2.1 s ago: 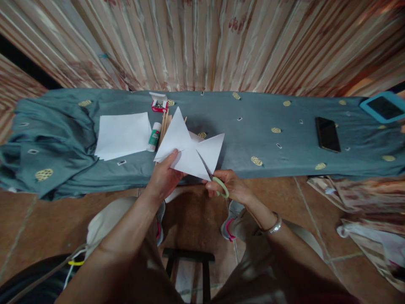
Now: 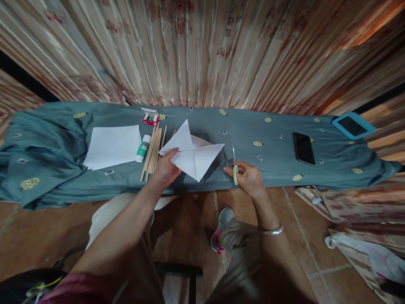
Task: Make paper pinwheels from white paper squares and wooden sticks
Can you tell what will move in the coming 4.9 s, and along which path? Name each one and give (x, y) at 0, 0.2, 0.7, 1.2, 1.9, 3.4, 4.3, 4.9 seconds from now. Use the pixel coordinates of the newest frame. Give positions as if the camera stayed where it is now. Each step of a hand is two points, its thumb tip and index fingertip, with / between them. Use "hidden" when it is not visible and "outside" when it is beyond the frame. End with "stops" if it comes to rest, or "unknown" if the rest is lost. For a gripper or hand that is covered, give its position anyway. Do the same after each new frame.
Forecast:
green-handled scissors: (235, 167) (238, 167) (246, 156) (237, 151) (240, 155) (237, 155) stops
green and white glue stick: (143, 149) (143, 149) (143, 149) (143, 149) (151, 148) (179, 172) (187, 166) (168, 161)
white glue stick cap: (146, 139) (146, 139) (146, 139) (146, 139) (154, 134) (174, 158) (164, 169) (154, 165)
left hand: (179, 150)/(182, 144) (180, 149)/(183, 143) (186, 154)/(182, 141) (165, 154)/(159, 137) (146, 154)/(145, 144) (176, 161)/(179, 155) (171, 175)/(170, 164) (171, 164)/(171, 157)
right hand: (225, 168)/(231, 167) (229, 170)/(235, 166) (242, 165)/(250, 153) (237, 157)/(241, 149) (220, 151)/(219, 146) (177, 175)/(176, 181) (195, 170)/(194, 162) (182, 170)/(178, 166)

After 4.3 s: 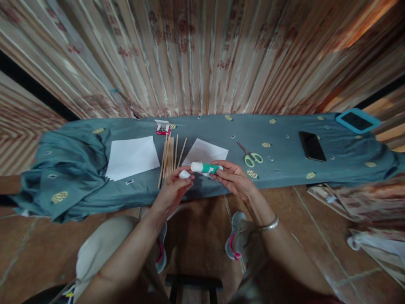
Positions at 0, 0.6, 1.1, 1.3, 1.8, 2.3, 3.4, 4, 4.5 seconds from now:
green and white glue stick: (207, 169) (189, 165) (191, 166) (190, 166) (187, 166) (188, 166) (190, 167) (223, 144) (212, 150)
white glue stick cap: (184, 174) (176, 170) (179, 170) (179, 171) (176, 168) (177, 168) (179, 171) hidden hidden
left hand: (193, 178)/(189, 168) (194, 167)/(191, 161) (196, 168)/(193, 162) (195, 167)/(193, 164) (190, 162)/(188, 164) (191, 162)/(191, 164) (196, 169)/(192, 166) (200, 181)/(211, 172) (203, 181)/(216, 171)
right hand: (216, 172)/(213, 165) (203, 173)/(197, 170) (204, 174)/(199, 173) (204, 174)/(199, 174) (197, 178)/(190, 183) (197, 177)/(190, 183) (197, 174)/(192, 174) (232, 140)/(234, 144) (213, 148)/(214, 145)

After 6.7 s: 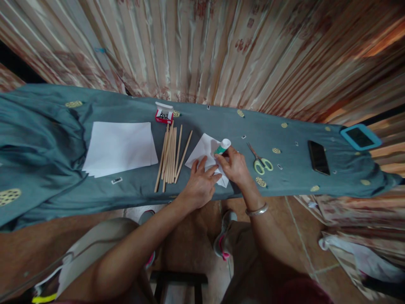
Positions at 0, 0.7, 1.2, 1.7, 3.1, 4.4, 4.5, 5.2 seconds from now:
green and white glue stick: (221, 148) (223, 149) (223, 150) (222, 151) (251, 146) (222, 164) (221, 163) (206, 171)
white glue stick cap: hidden hidden hidden hidden hidden (209, 159) (208, 159) (196, 165)
left hand: (212, 185)/(222, 178) (212, 185)/(222, 178) (212, 185)/(222, 178) (212, 185)/(222, 179) (204, 159)/(207, 150) (205, 158)/(204, 154) (204, 159)/(204, 154) (206, 169)/(199, 160)
right hand: (215, 155)/(218, 155) (216, 156)/(219, 156) (217, 157)/(219, 156) (216, 159)/(217, 155) (246, 146)/(249, 146) (229, 169)/(229, 161) (229, 168)/(229, 162) (214, 176)/(210, 175)

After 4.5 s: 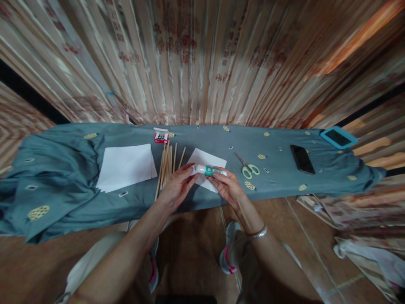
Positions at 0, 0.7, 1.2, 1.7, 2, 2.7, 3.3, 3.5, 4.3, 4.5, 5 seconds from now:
green and white glue stick: (209, 171) (197, 178) (174, 173) (154, 151) (155, 156) stops
white glue stick cap: (199, 169) (188, 175) (171, 160) (153, 146) stops
left hand: (194, 169)/(193, 165) (194, 176)/(189, 170) (164, 163)/(160, 158) (148, 162)/(141, 154) (168, 171)/(160, 154) (206, 189)/(209, 181) (207, 186)/(207, 185) (206, 191)/(207, 191) (202, 186)/(205, 187) (201, 183)/(204, 185) (202, 183)/(204, 181)
right hand: (213, 174)/(214, 169) (202, 181)/(201, 182) (169, 174)/(172, 182) (144, 155)/(157, 155) (177, 159)/(180, 162) (221, 189)/(213, 173) (219, 191)/(214, 181) (216, 195)/(213, 187) (212, 185)/(211, 179) (214, 188)/(207, 180) (213, 190)/(205, 178)

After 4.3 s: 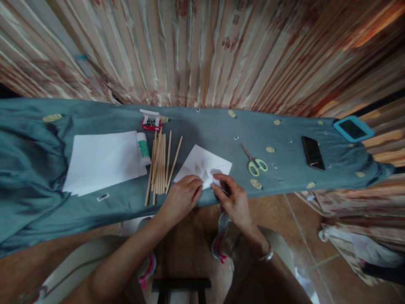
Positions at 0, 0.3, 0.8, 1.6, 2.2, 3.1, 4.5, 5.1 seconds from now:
left hand: (202, 186)/(205, 187) (200, 183)/(203, 185) (202, 183)/(204, 180) (200, 187)/(206, 185) (200, 186)/(205, 184) (200, 185)/(205, 184) (198, 188)/(204, 174) (188, 182)/(200, 171)
right hand: (214, 186)/(213, 177) (216, 190)/(208, 180) (214, 191)/(206, 177) (215, 194)/(205, 178) (214, 194)/(204, 178) (212, 187)/(202, 174) (231, 172)/(228, 155) (234, 185)/(230, 167)

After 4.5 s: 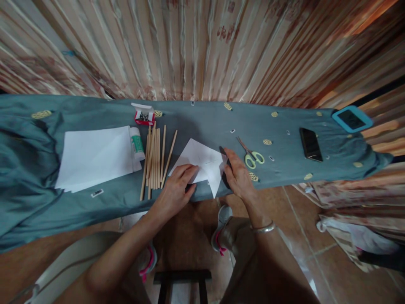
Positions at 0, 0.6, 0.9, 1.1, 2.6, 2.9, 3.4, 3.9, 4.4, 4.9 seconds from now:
white paper square with diagonal cuts: (202, 164) (199, 167) (199, 167) (198, 167) (196, 165) (200, 167) (210, 172) (208, 170) (209, 168) (209, 167)
left hand: (193, 182)/(199, 168) (183, 177)/(195, 165) (185, 180)/(195, 171) (185, 180)/(194, 173) (204, 190)/(207, 187) (209, 192)/(212, 189) (201, 193)/(204, 192) (205, 194)/(208, 191) (203, 186)/(204, 183) (202, 185)/(203, 182)
right hand: (227, 165)/(224, 149) (229, 178)/(225, 160) (225, 180)/(220, 162) (225, 180)/(220, 163) (229, 182)/(225, 168) (241, 178)/(236, 164) (222, 193)/(214, 182) (216, 192)/(211, 187) (215, 184)/(213, 176) (218, 187)/(213, 177)

